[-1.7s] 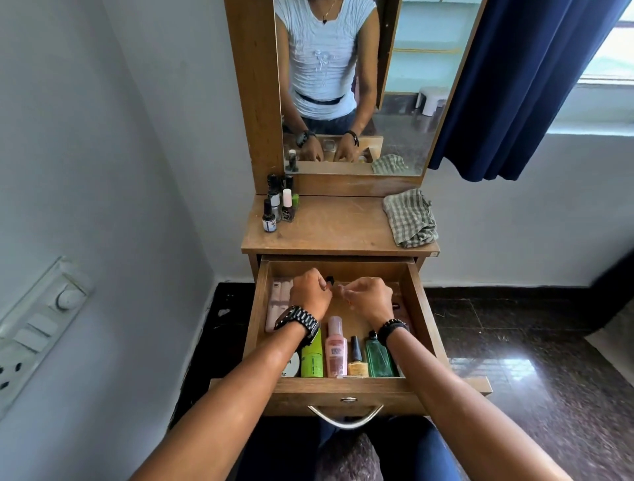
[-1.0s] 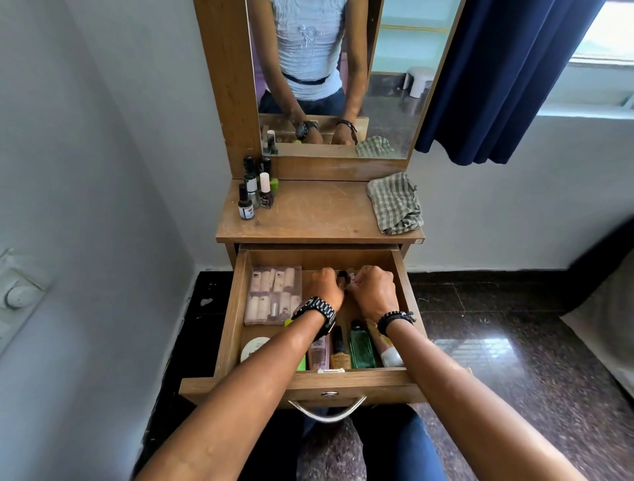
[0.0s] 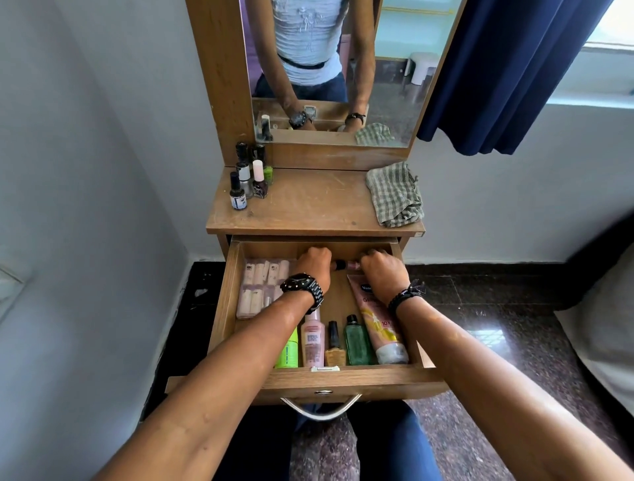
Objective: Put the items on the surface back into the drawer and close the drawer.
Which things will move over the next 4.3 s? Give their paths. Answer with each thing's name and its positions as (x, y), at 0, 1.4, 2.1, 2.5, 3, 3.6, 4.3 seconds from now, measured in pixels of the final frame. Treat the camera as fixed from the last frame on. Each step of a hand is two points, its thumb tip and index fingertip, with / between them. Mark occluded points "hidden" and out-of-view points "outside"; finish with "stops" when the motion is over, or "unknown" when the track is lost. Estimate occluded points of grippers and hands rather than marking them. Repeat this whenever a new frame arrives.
lip gloss with black cap: (347, 265) (328, 264) (328, 264) (328, 264) hidden hidden hidden
black nail polish with white label: (238, 193) (238, 193) (237, 191) (265, 231) (300, 269) (302, 262) (302, 257)
dark nail polish with pale pink cap: (259, 178) (259, 178) (259, 179) (289, 210) (325, 267) (316, 264) (315, 262)
left hand: (318, 259)/(323, 263) (279, 209)/(274, 204) (246, 194)/(232, 192) (281, 238)/(268, 224) (308, 277)/(305, 266) (301, 267)/(299, 250) (280, 264)/(288, 258)
right hand: (366, 261)/(366, 265) (307, 225)/(305, 224) (256, 190)/(264, 187) (284, 221)/(291, 220) (319, 279)/(329, 276) (309, 275)/(321, 271) (315, 275)/(318, 264)

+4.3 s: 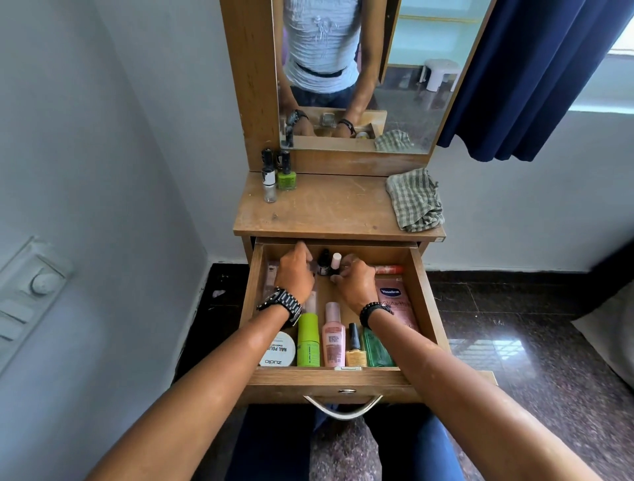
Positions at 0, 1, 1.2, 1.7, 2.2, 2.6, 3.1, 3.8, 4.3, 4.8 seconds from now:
clear nail polish with white-banded cap: (269, 182) (269, 182) (269, 181) (266, 188) (314, 258) (326, 275) stops
green nail polish with black cap: (286, 177) (286, 177) (286, 177) (288, 181) (348, 241) (362, 274) (351, 268) stops
left hand: (302, 266)/(309, 260) (275, 192)/(260, 176) (276, 190)/(255, 174) (278, 195)/(264, 191) (326, 262)/(316, 254) (331, 284)/(325, 272) (323, 280)/(322, 265) (315, 268)/(314, 249) (271, 203)/(269, 194) (277, 180)/(265, 176)
right hand: (335, 278)/(338, 266) (303, 190)/(295, 178) (296, 185)/(299, 166) (291, 192)/(291, 191) (350, 251)/(353, 242) (363, 283)/(366, 278) (362, 274)/(359, 262) (354, 269)/(353, 263) (295, 196)/(289, 190) (295, 186)/(284, 146)

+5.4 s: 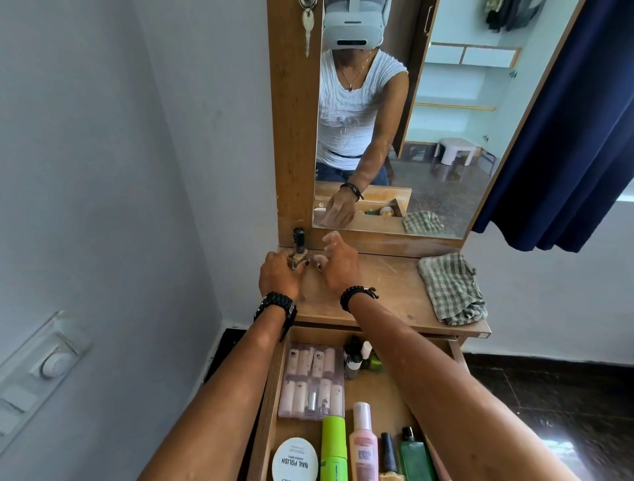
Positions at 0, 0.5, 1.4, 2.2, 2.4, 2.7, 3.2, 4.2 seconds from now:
square gold nail polish with black cap: (297, 257) (299, 271) (360, 381) (358, 375) (361, 382) stops
small brown nail polish: (319, 261) (349, 274) (402, 383) (378, 377) stops
beige nail polish with black cap: (298, 238) (298, 238) (298, 238) (298, 238) (298, 238) (298, 238) (298, 238) (347, 340)
left hand: (306, 258)/(294, 251) (311, 278)/(303, 275) (357, 392)/(352, 384) (341, 384)/(347, 380) (334, 389)/(333, 389) (285, 389)/(293, 353) (275, 375)/(282, 342) (272, 379)/(282, 349)
right hand: (317, 254)/(323, 241) (337, 277)/(338, 275) (391, 395)/(402, 378) (377, 389)/(390, 365) (391, 386)/(401, 367) (344, 339)/(345, 333) (301, 253)/(303, 237) (347, 339)/(360, 324)

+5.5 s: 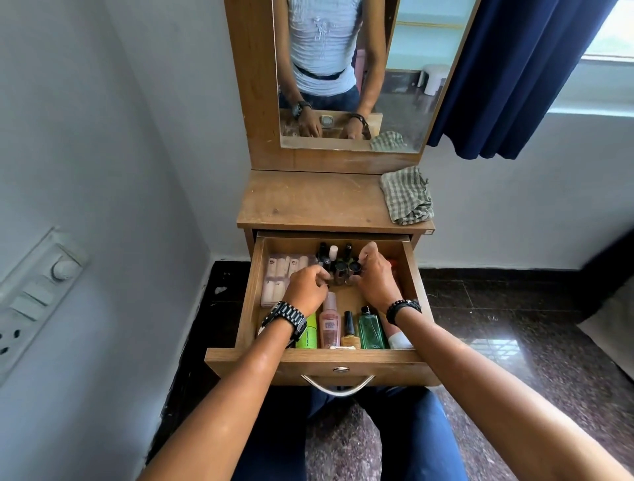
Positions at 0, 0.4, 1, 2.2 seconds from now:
wooden drawer: (337, 312) (337, 312) (337, 309) (331, 246)
left hand: (323, 283)/(329, 276) (330, 299)/(331, 291) (324, 362)/(305, 305) (313, 250)/(305, 224)
right hand: (355, 280)/(363, 261) (364, 291)/(371, 279) (344, 359)/(365, 307) (348, 245)/(358, 219)

